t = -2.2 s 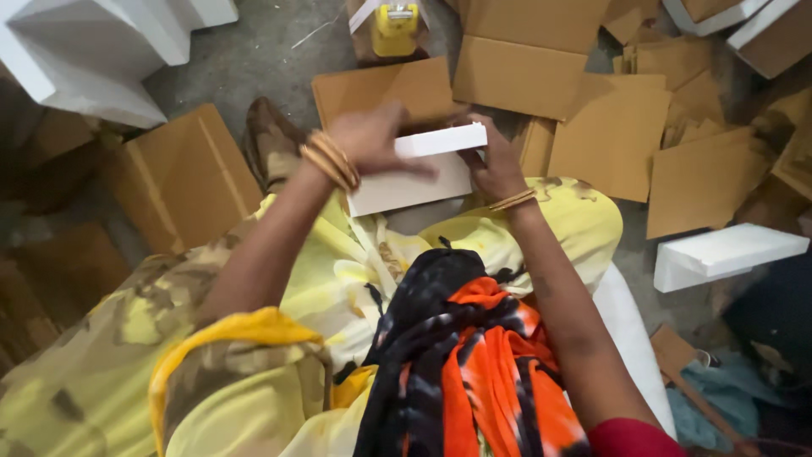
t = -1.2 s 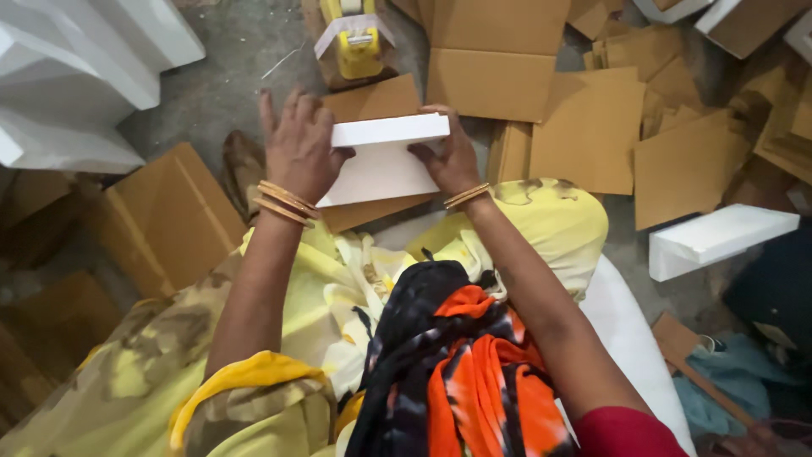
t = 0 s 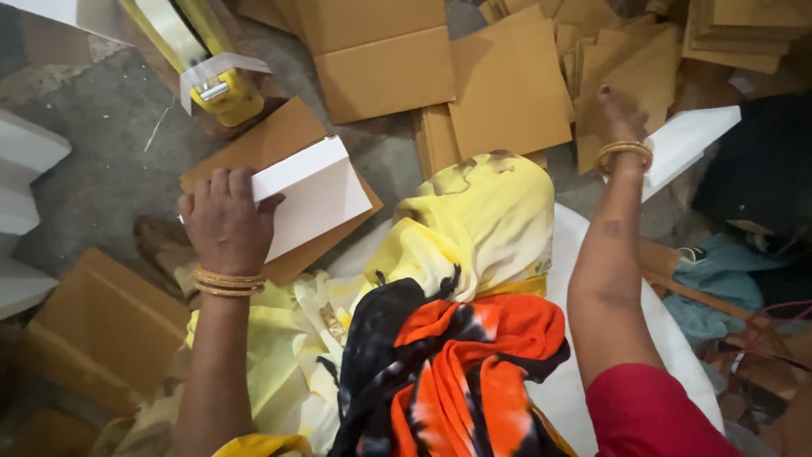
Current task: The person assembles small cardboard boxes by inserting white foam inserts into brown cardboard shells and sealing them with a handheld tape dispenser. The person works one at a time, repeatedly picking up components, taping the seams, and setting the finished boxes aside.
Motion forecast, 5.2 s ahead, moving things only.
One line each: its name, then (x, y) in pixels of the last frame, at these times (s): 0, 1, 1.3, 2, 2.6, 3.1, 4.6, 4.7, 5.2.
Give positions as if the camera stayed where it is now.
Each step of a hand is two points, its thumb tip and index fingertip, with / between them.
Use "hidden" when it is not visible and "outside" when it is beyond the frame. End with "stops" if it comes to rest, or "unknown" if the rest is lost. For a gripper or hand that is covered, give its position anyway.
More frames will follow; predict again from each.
white L-shaped foam insert: (298, 193) (302, 188) (306, 188) (300, 192) (301, 184) (300, 189) (300, 183) (296, 175) (285, 175)
creased brown cardboard shell: (378, 46) (378, 46) (378, 46) (378, 46) hidden hidden (310, 218) (303, 219) (317, 205)
bunch of flat cardboard sheets: (628, 89) (623, 68) (645, 74) (440, 63) (368, 69) (358, 75) (357, 82) stops
left hand: (282, 197)/(250, 175) (281, 195)/(251, 170) (283, 195)/(253, 174) (285, 198)/(255, 178) (287, 193)/(256, 173) (287, 194)/(259, 179) (296, 194)/(270, 164) (296, 193)/(271, 167) (282, 207)/(260, 170)
right hand: (606, 89)/(636, 101) (635, 79)/(628, 75) (648, 95)/(646, 83) (479, 105)/(487, 73) (371, 114)/(403, 43) (371, 95)/(394, 23) (320, 241)/(302, 240) (301, 226)/(285, 223) (304, 202)/(288, 186)

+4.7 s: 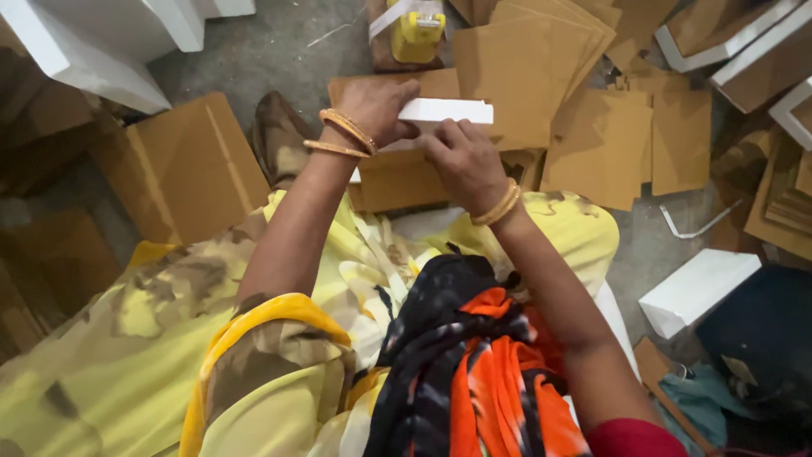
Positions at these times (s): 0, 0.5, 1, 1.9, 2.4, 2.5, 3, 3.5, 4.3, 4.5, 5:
white L-shaped foam insert: (425, 114) (424, 108) (422, 108) (403, 93) (403, 92) (405, 92) (407, 92) (401, 90) (411, 104) (410, 102) (421, 101)
creased brown cardboard shell: (406, 155) (416, 151) (418, 151) (414, 133) (404, 136) (404, 136) (411, 133) (403, 136) (402, 147) (406, 146) (415, 143)
left hand: (416, 129)/(408, 96) (397, 135)/(402, 92) (401, 132)/(400, 93) (387, 102)/(390, 84) (391, 99)/(391, 79) (390, 98)/(392, 79) (387, 98)/(392, 77) (389, 107)/(391, 83) (393, 111)/(400, 86) (368, 108)/(378, 83) (370, 113)/(372, 81)
right hand: (427, 151)/(420, 141) (427, 138)/(430, 115) (443, 119)/(489, 70) outside/(429, 7) (444, 134)/(441, 132) (449, 130)/(450, 128) (471, 95)/(473, 61) (428, 64)/(433, 14) (440, 121)/(444, 89) (465, 129)/(455, 93) outside

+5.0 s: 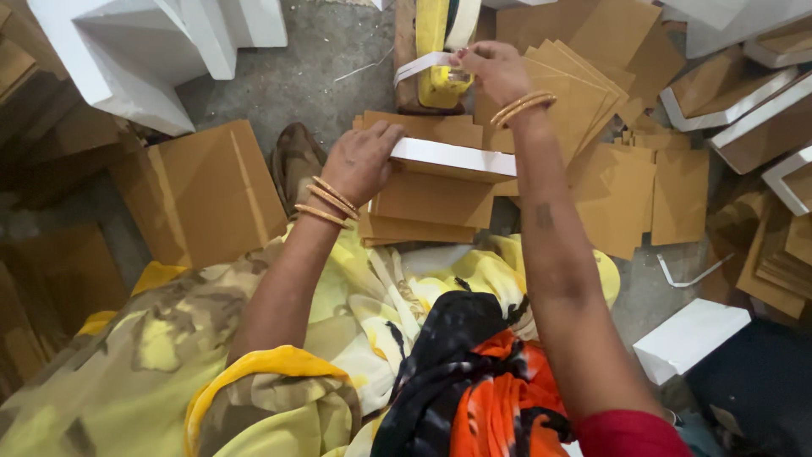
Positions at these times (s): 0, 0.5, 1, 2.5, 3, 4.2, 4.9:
white L-shaped foam insert: (444, 155) (469, 140) (471, 147) (463, 185) (468, 184) (422, 156) (426, 145)
creased brown cardboard shell: (435, 194) (462, 179) (473, 183) (459, 229) (459, 221) (429, 196) (423, 188)
left hand: (394, 161)/(400, 132) (416, 142)/(424, 119) (431, 164)/(425, 132) (430, 213)/(439, 172) (424, 202)/(421, 171) (419, 163)/(419, 153) (415, 154)/(422, 135)
right hand: (462, 51)/(457, 61) (430, 171)/(428, 166) (427, 183)/(426, 181) (439, 159)/(427, 136) (441, 165)/(445, 135) (478, 75)/(469, 82) (450, 169)/(449, 169)

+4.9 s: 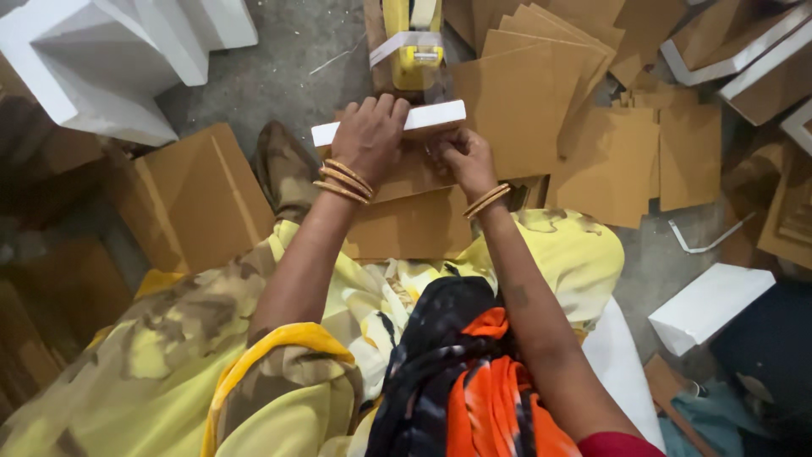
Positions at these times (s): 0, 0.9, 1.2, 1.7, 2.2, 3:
white L-shaped foam insert: (406, 121) (403, 125) (403, 127) (413, 156) (424, 148) (458, 123)
creased brown cardboard shell: (409, 165) (411, 168) (411, 169) (413, 193) (424, 186) (450, 164)
left hand: (396, 132)/(401, 111) (395, 135)/(401, 113) (397, 136)/(402, 113) (409, 159)/(413, 146) (376, 151)/(388, 127) (408, 132)/(416, 109)
right hand: (438, 144)/(437, 144) (428, 84)/(435, 37) (423, 95)/(434, 38) (454, 131)/(452, 112) (494, 164)/(473, 130) (424, 157)/(421, 153)

